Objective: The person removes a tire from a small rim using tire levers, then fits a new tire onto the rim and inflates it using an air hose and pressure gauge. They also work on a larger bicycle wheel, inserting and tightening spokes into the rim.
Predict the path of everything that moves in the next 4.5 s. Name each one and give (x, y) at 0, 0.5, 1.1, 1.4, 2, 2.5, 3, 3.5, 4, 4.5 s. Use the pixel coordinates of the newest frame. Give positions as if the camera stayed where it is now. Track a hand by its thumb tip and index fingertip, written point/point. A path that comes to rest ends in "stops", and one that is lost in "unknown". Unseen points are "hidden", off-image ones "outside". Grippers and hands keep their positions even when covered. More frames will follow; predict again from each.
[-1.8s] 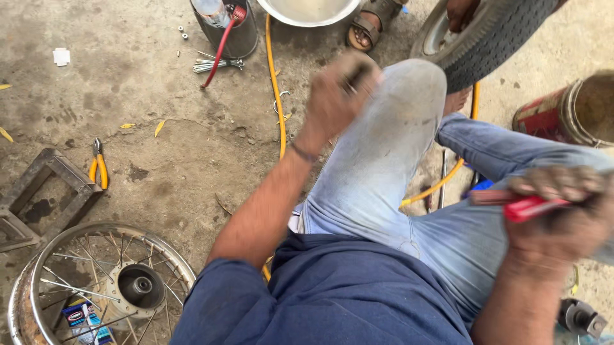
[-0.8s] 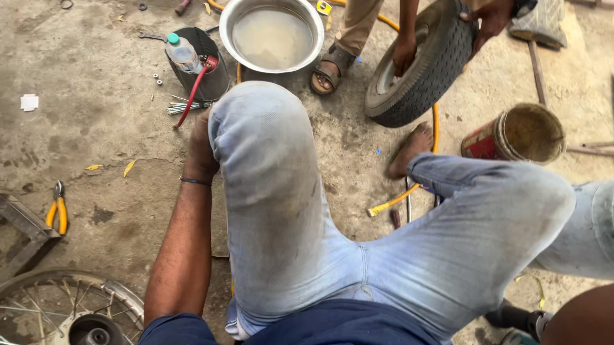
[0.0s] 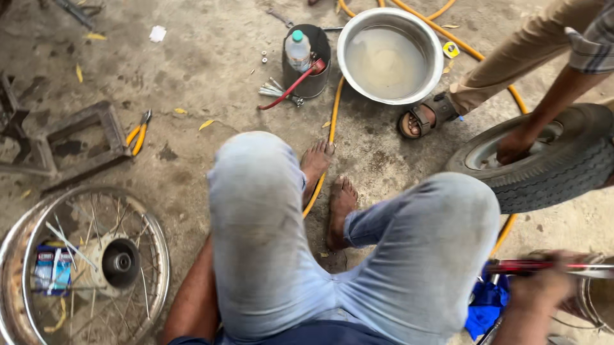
spoked metal wheel rim: (86, 268) (86, 268) (86, 268) (86, 268) (88, 239) (119, 165) (131, 151) (169, 116) (179, 101) (209, 87)
black can with red hose and plastic bottle: (306, 62) (306, 62) (306, 62) (302, 32) (382, 129) (389, 135) (397, 140) (404, 146) stops
bundle of silver spokes: (278, 92) (278, 92) (278, 92) (278, 92) (278, 92) (278, 92) (278, 92) (274, 69) (299, 105) (331, 121)
left hand: (252, 181)/(260, 172) (195, 210)/(201, 203) (137, 220)/(137, 214) outside (65, 258)/(7, 258) (84, 166)/(38, 135) (82, 152)/(44, 127) (129, 125)/(91, 77) (147, 90)/(101, 39) (175, 79)/(157, 48)
right hand: (499, 231)/(493, 234) (392, 219)/(394, 221) (333, 74)/(340, 60) (298, 56)/(301, 39) (383, 157)/(394, 159) (412, 195)/(416, 199) (331, 98)/(338, 96) (291, 100)/(291, 76) (304, 136)/(307, 124) (347, 113)/(348, 117)

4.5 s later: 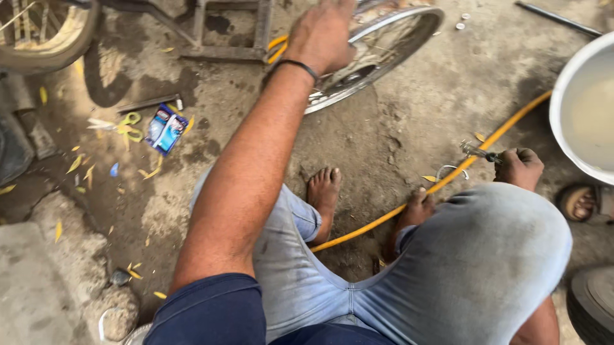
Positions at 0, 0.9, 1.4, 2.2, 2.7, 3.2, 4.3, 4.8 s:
spoked metal wheel rim: (365, 56) (315, 67) (318, 56) (334, 57) (340, 71) (398, 60) (355, 71) (333, 86)
bundle of silver spokes: (483, 153) (468, 197) stops
left hand: (349, 46)/(351, 3) (332, 23)/outside (339, 5)/outside (360, 19)/outside (367, 68)/(366, 31) (331, 103)/(318, 76) (351, 101)/(322, 80) (338, 107)/(317, 100)
right hand: (507, 152)/(504, 157) (459, 45)/(465, 40) unknown

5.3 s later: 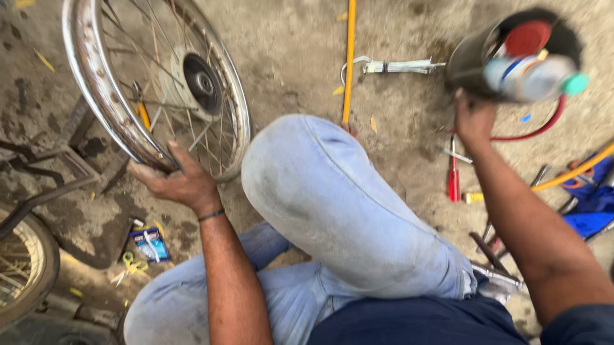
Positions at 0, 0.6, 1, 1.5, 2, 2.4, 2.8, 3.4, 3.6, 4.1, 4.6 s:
spoked metal wheel rim: (161, 81) (164, 85) (167, 85) (178, 70) (171, 81) (153, 94) (183, 64) (194, 84) (226, 116) (229, 127) (229, 127)
black can with red hose and plastic bottle: (513, 59) (543, 32) stops
bundle of silver spokes: (403, 67) (400, 58) (371, 45) (379, 39) (363, 53) outside outside outside outside (244, 44) (259, 36)
bent wire hook: (352, 66) (352, 66) hidden hidden hidden hidden hidden hidden outside (157, 127) (244, 114)
left hand: (169, 145)/(137, 153) (175, 142)/(146, 152) (171, 140)/(150, 151) (176, 138)/(158, 151) (172, 138)/(152, 147) (155, 138)/(126, 150) (171, 126)/(148, 138) (206, 143)/(165, 152) (204, 161)/(161, 165) (228, 146)/(131, 110) (231, 95)/(234, 68)
right hand: (453, 92)/(456, 92) (382, 59)/(388, 40) (352, 46)/(352, 41) (353, 44)/(357, 46) (348, 60)/(349, 58) outside outside (389, 11)/(390, 8) outside (177, 132)/(180, 118) (197, 106)/(184, 91)

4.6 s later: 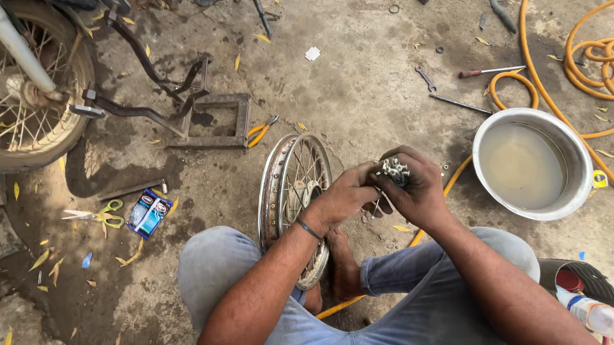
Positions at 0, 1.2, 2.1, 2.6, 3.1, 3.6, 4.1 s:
bundle of silver spokes: (393, 172) (413, 152) (399, 155) (387, 170) (399, 157) (403, 157) (404, 161)
bent wire hook: (378, 199) (371, 144) (381, 169) (353, 149) (366, 165) (368, 163) (369, 168)
left hand: (381, 186)/(392, 176) (356, 143)/(362, 145) (382, 179)/(382, 175) (369, 179)/(368, 177) (376, 172)/(373, 169) stops
right hand: (376, 176)/(380, 166) (388, 147)/(389, 151) (379, 156)/(390, 160) (371, 177)/(375, 168) (377, 166)/(388, 161) (380, 166)/(387, 165) (379, 167)/(388, 169)

